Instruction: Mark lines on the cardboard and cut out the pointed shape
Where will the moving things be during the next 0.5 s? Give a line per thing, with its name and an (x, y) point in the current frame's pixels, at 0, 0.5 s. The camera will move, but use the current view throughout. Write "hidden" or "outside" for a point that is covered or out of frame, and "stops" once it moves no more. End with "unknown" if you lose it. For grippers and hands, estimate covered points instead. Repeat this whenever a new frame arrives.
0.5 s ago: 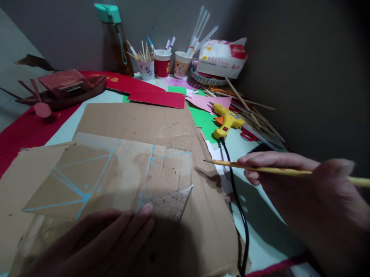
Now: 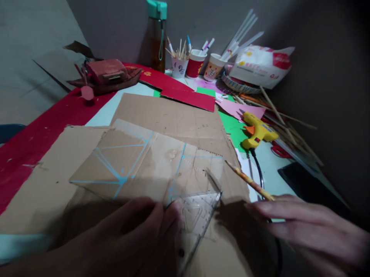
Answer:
yellow pencil: (273, 194) (225, 191)

